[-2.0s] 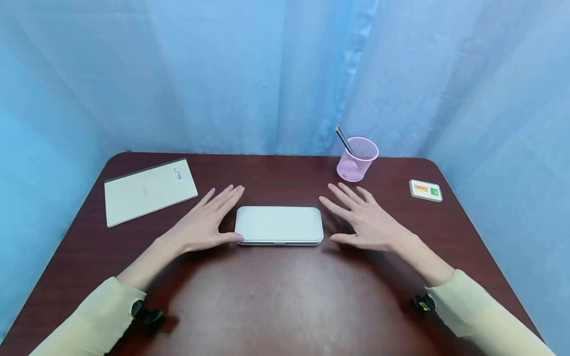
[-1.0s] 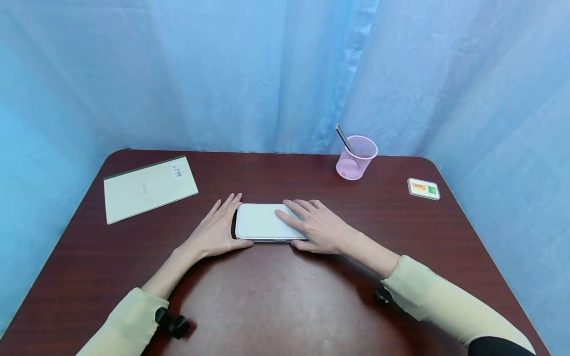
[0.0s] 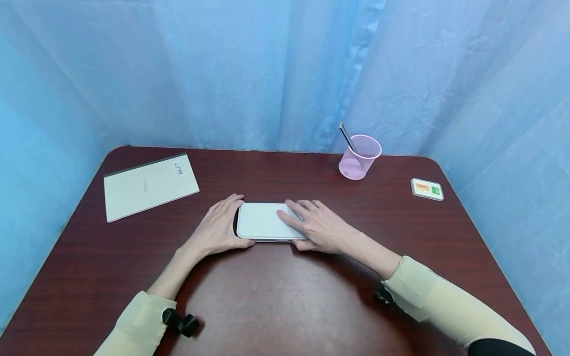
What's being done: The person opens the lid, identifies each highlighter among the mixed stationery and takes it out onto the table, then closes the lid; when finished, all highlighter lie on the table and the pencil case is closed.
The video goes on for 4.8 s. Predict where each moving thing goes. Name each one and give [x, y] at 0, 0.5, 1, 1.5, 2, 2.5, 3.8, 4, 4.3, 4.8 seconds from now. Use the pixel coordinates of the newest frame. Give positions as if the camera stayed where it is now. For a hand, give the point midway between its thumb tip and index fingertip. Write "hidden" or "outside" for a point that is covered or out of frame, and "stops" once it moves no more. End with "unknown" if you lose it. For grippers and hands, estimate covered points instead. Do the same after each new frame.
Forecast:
white pencil case: [280, 222] [280, 222] [280, 221] [279, 221] [281, 218] [282, 209] stops
right hand: [289, 226] [290, 226] [290, 225] [292, 221] [299, 199] [310, 175] [308, 170] [308, 169] [314, 168] [324, 189]

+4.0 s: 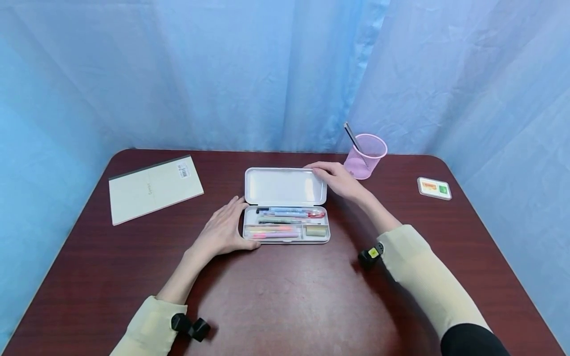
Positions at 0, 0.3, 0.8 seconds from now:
right hand: [313, 169] [318, 169] [329, 190]

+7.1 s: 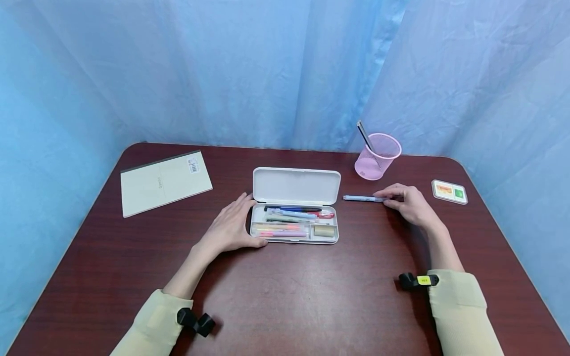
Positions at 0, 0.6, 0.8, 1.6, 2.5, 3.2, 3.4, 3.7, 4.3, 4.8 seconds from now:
right hand: [382, 199] [382, 198] [382, 198] [382, 197] [325, 204] [306, 219] [306, 218] [307, 217] stops

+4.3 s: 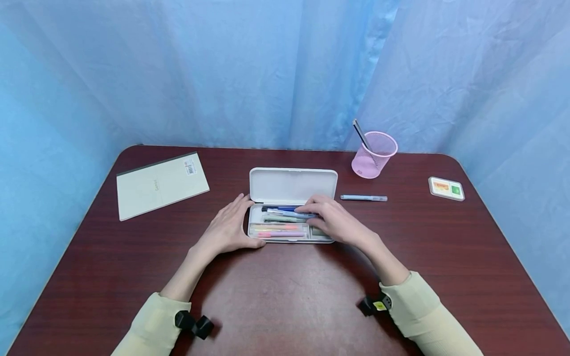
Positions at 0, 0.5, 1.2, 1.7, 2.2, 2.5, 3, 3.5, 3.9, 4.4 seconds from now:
light blue highlighter: [291, 213] [292, 213] [335, 207] [361, 204] [365, 204] stops
right hand: [306, 216] [307, 214] [352, 207] [377, 204] stops

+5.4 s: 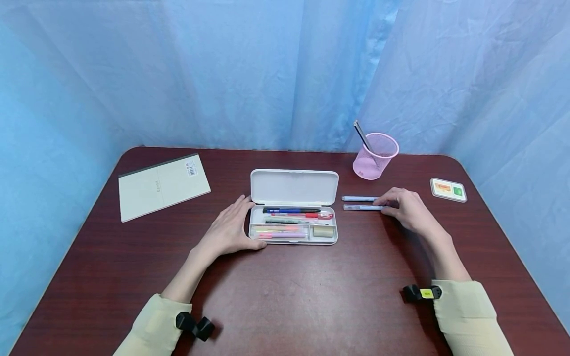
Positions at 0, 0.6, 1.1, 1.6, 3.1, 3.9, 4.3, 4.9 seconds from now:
pale green highlighter: [289, 220] [289, 220] [289, 220] [289, 220] [289, 220] [290, 220] [309, 213] [355, 212]
right hand: [382, 207] [382, 207] [369, 201] [314, 215] [303, 222] [303, 220] [326, 214] [371, 211]

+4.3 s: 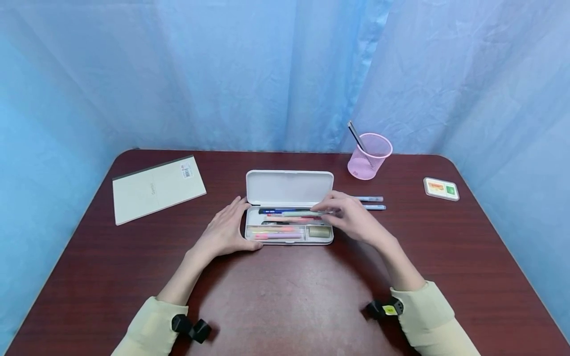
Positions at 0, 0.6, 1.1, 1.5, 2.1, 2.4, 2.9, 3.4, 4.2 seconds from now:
pale green highlighter: [305, 214] [350, 211] [361, 212] stops
right hand: [321, 214] [366, 211] [375, 210] stops

